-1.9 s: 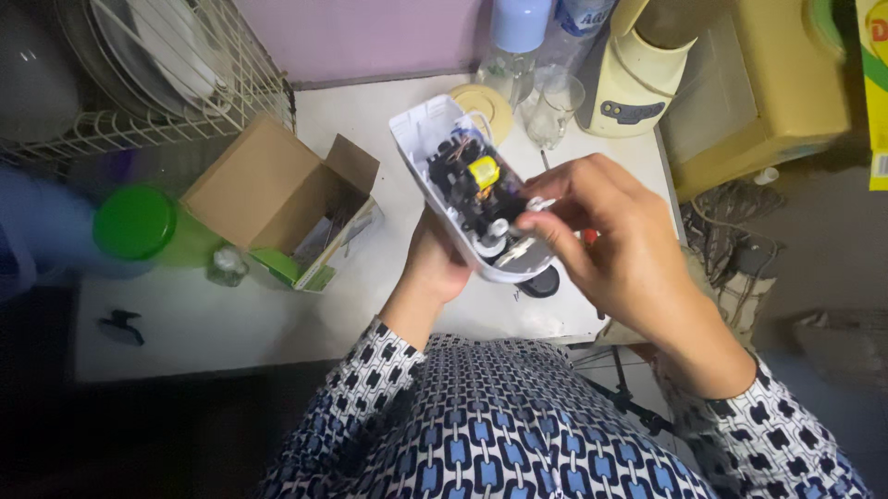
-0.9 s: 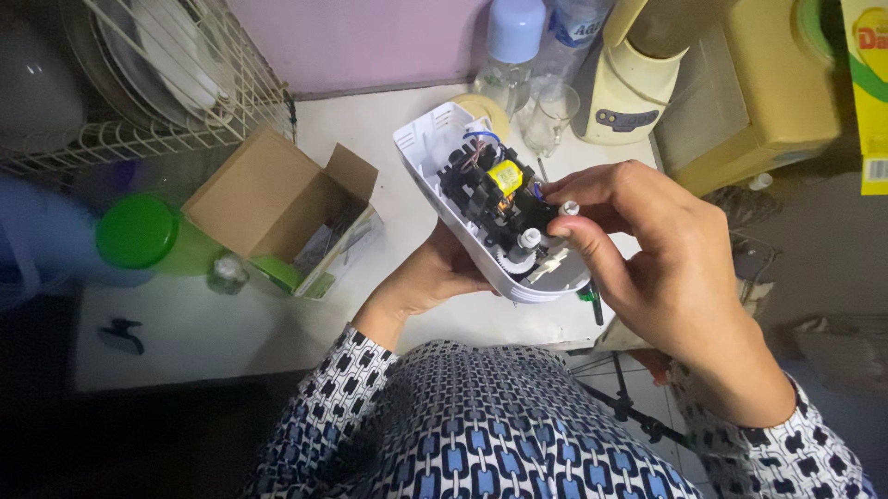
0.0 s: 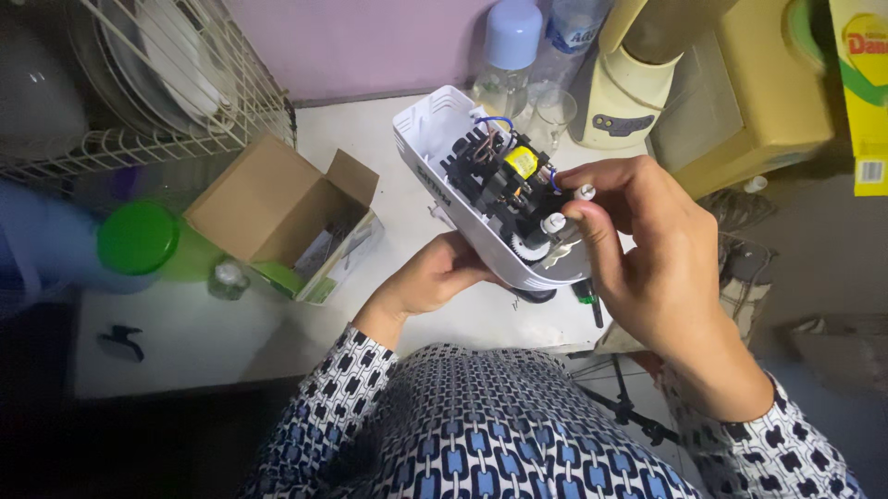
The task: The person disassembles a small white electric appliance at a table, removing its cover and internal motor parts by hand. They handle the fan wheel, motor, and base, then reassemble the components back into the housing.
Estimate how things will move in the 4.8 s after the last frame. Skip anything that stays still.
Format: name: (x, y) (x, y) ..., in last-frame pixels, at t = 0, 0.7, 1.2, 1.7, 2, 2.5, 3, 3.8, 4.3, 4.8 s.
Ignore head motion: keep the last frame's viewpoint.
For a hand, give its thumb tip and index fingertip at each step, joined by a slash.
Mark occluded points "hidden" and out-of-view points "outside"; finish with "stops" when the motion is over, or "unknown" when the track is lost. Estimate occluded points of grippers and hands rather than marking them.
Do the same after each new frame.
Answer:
white plastic appliance housing: (486, 191) (483, 174) (462, 182) (465, 184) (462, 198) (497, 199) (493, 213) (485, 257) (452, 262) (446, 271)
black motor assembly with white fan: (513, 187) (511, 169) (476, 183) (466, 185) (461, 202) (491, 202) (487, 214) (454, 239) (422, 219) (426, 220)
left hand: (495, 273)/(515, 248) (446, 244)/(475, 194) (433, 236)/(494, 191) (430, 226)/(505, 194) (446, 236)/(505, 214) (501, 269)/(446, 179) (481, 256)/(489, 233) (433, 257)/(438, 229) (398, 229)/(399, 201) (401, 222)/(403, 197)
right hand: (575, 199)/(579, 179) (569, 187)/(578, 166) (536, 252)/(564, 207) (497, 301)/(545, 208) (473, 322)/(549, 213) (486, 267)/(558, 186) (481, 270)/(540, 194) (470, 295)/(523, 206) (464, 309)/(497, 220) (471, 303)/(491, 210)

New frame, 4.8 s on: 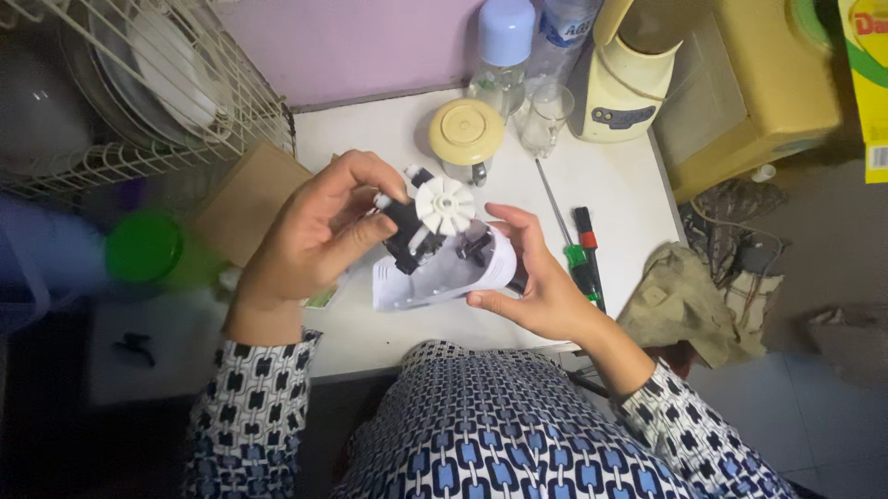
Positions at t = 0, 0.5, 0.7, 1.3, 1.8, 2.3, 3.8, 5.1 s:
white plastic appliance housing: (444, 272) (444, 269) (446, 271) (442, 291) stops
black motor assembly with white fan: (420, 222) (414, 227) (406, 224) (421, 228) (427, 231) (433, 240) (438, 232) (448, 235)
left hand: (395, 225)/(396, 200) (397, 226)/(400, 209) (391, 223)/(392, 207) (384, 210)/(393, 193) (384, 204)/(396, 188) (389, 218)/(398, 194) (401, 210)/(408, 188) (415, 211)/(422, 192)
right hand: (472, 303)/(490, 208) (468, 298)/(474, 244) (467, 294)/(477, 245) (445, 248)/(454, 193) (522, 233)/(500, 209) (542, 185)/(562, 125) (523, 246)/(513, 205) (492, 290)/(485, 245)

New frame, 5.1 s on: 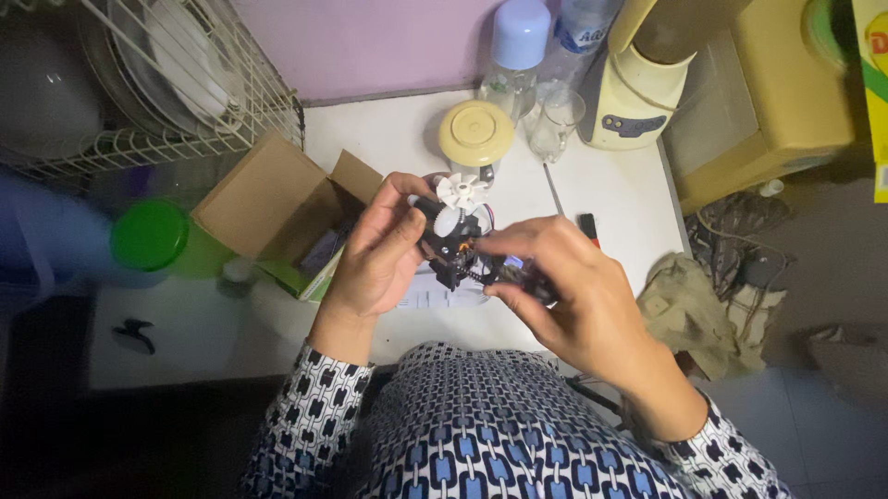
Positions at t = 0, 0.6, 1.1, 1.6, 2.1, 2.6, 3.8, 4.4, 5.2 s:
left hand: (421, 211)/(429, 192) (431, 223)/(436, 208) (433, 234)/(441, 216) (439, 232)/(450, 217) (431, 227)/(444, 209) (440, 235)/(448, 222) (417, 216)/(435, 202) (410, 209)/(444, 183) (450, 230)/(453, 212)
right hand: (494, 293)/(489, 247) (489, 262)/(511, 221) (485, 269)/(506, 227) (489, 264)/(506, 236) (485, 261)/(505, 228) (485, 262)/(506, 235) (514, 268)/(510, 221) (520, 264)/(511, 218) (522, 253)/(518, 222)

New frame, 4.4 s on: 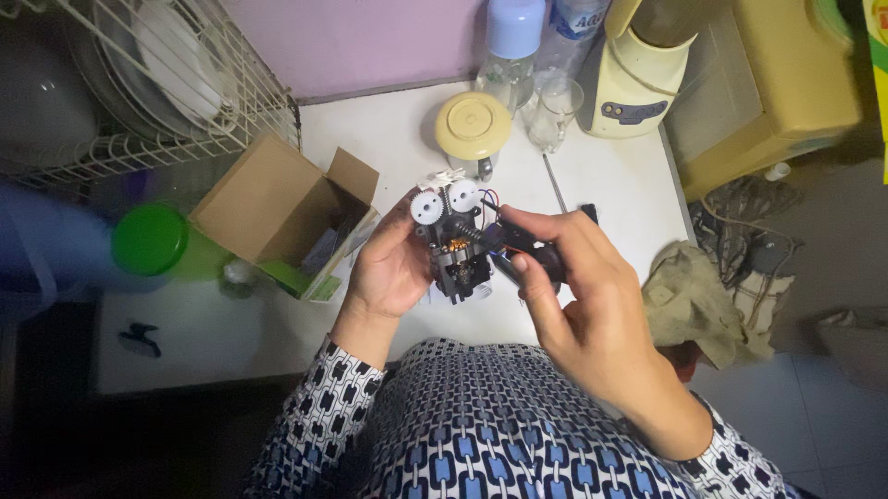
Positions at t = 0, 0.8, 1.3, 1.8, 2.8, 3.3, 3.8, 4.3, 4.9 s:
black motor assembly with white fan: (454, 238) (468, 233) (479, 232) (477, 238) (476, 245) (476, 247) (477, 242) (484, 245) (485, 246)
left hand: (408, 206)/(442, 178) (449, 226)/(452, 207) (463, 226)/(463, 204) (452, 222)/(461, 206) (443, 224)/(453, 209) (441, 227)/(454, 211) (444, 224)/(454, 207) (454, 223)/(466, 207) (452, 224)/(464, 207)
right hand: (520, 258)/(509, 212) (523, 247)/(518, 216) (519, 255)/(525, 219) (515, 256)/(530, 223) (503, 269)/(507, 244) (507, 268)/(511, 249) (502, 260)/(522, 238) (515, 248)/(537, 231) (522, 243)/(538, 228)

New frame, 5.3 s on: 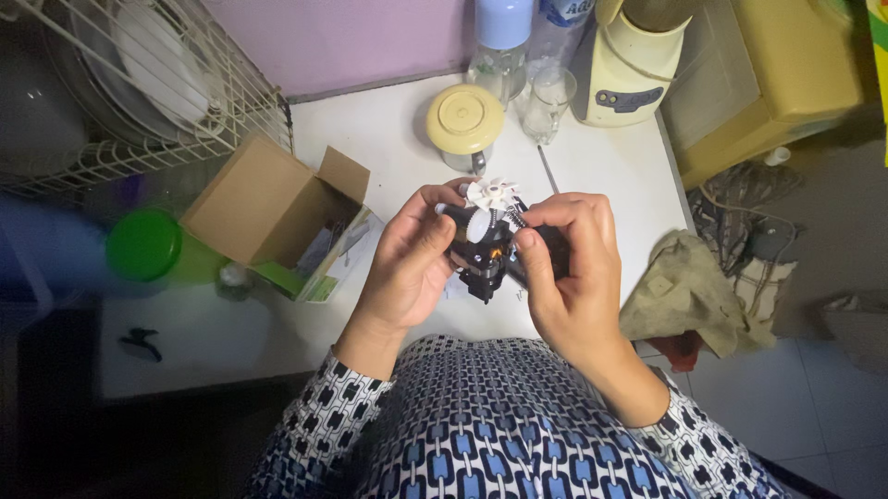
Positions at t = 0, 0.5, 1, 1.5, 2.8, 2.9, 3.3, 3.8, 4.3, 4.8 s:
left hand: (446, 217)/(460, 201) (451, 219)/(465, 202) (458, 226)/(465, 205) (461, 224)/(465, 203) (456, 228)/(460, 207) (456, 229)/(460, 209) (448, 221)/(455, 202) (446, 217)/(456, 199) (450, 217)/(457, 199) (462, 233)/(461, 206)
right hand: (522, 234)/(533, 221) (506, 243)/(520, 235) (498, 246)/(517, 235) (502, 243)/(518, 232) (499, 246)/(519, 230) (500, 248)/(523, 232) (495, 254)/(514, 240) (493, 249)/(513, 232) (491, 251)/(513, 236) (509, 262)/(538, 223)

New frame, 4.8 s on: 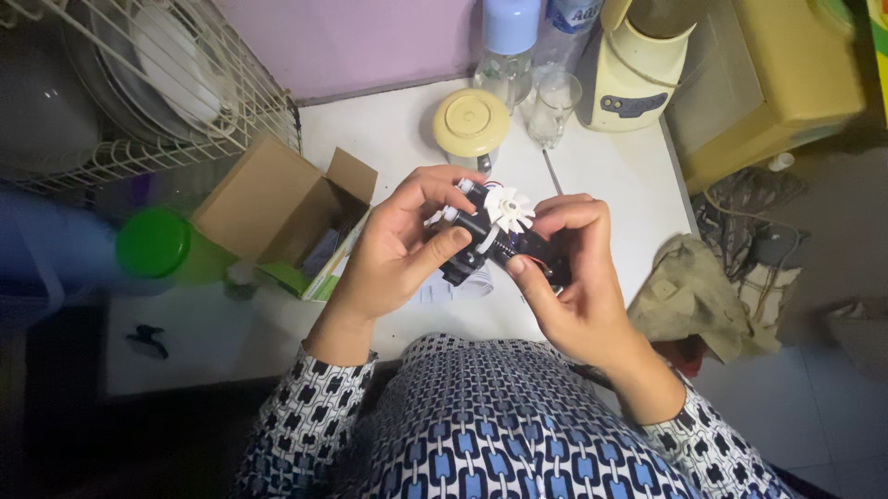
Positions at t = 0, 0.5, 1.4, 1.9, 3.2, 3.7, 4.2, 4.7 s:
white plastic appliance housing: (451, 286) (451, 286) (451, 286) (451, 286) (451, 286) (422, 284) (362, 168) (463, 193)
black motor assembly with white fan: (483, 234) (475, 233) (486, 244) (483, 239) (567, 243) (612, 225) (764, 215) (575, 258)
left hand: (468, 233)/(467, 207) (473, 247)/(467, 220) (492, 262)/(483, 241) (485, 254)/(477, 234) (453, 274)/(442, 227) (426, 276)/(429, 242) (350, 153)/(389, 126) (480, 183)/(471, 127)
right hand: (513, 262)/(543, 224) (506, 262)/(510, 217) (523, 252)/(546, 222) (520, 246)/(511, 229) (592, 247)/(586, 234) (636, 249)/(639, 216) (815, 292)/(817, 140) (608, 300)/(586, 197)

